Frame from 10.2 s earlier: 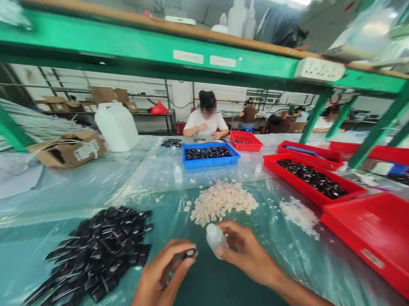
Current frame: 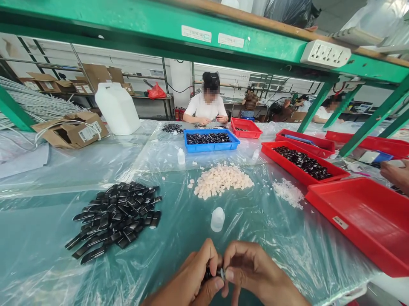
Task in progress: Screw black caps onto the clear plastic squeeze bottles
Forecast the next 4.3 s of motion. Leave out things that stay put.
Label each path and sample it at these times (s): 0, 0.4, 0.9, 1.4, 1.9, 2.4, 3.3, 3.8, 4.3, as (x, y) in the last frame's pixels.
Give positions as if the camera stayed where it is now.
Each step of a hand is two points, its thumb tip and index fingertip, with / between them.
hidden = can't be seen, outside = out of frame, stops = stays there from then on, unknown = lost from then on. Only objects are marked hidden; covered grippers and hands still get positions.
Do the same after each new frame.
black plastic cap: (214, 273) (217, 278) (257, 246) hidden hidden hidden hidden hidden hidden
black plastic cap: hidden hidden hidden hidden hidden (168, 217) (183, 214) (187, 217) (196, 234)
right hand: (224, 279)/(226, 276) (219, 287)/(226, 280) (258, 239)/(263, 240) (263, 180)/(262, 186) (222, 228)/(214, 217) (216, 229)/(214, 222) (216, 227)/(213, 217) stops

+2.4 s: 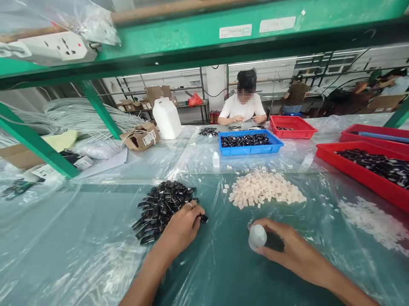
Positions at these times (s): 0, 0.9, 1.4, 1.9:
black plastic cap: (203, 218) (219, 223) (223, 228) (234, 254)
left hand: (195, 218)/(203, 216) (219, 212)/(221, 211) (223, 220)/(224, 220) (234, 261)/(227, 243)

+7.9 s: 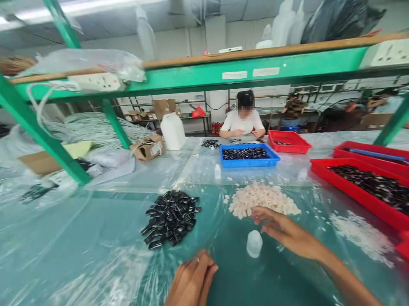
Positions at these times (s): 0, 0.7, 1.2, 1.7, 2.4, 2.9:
clear plastic squeeze bottle: (254, 244) (256, 243) (257, 238) (258, 231) (260, 238) (267, 242)
left hand: (211, 263)/(214, 272) (187, 228)/(187, 220) unknown
right hand: (263, 231)/(254, 214) (256, 252)/(249, 243) unknown

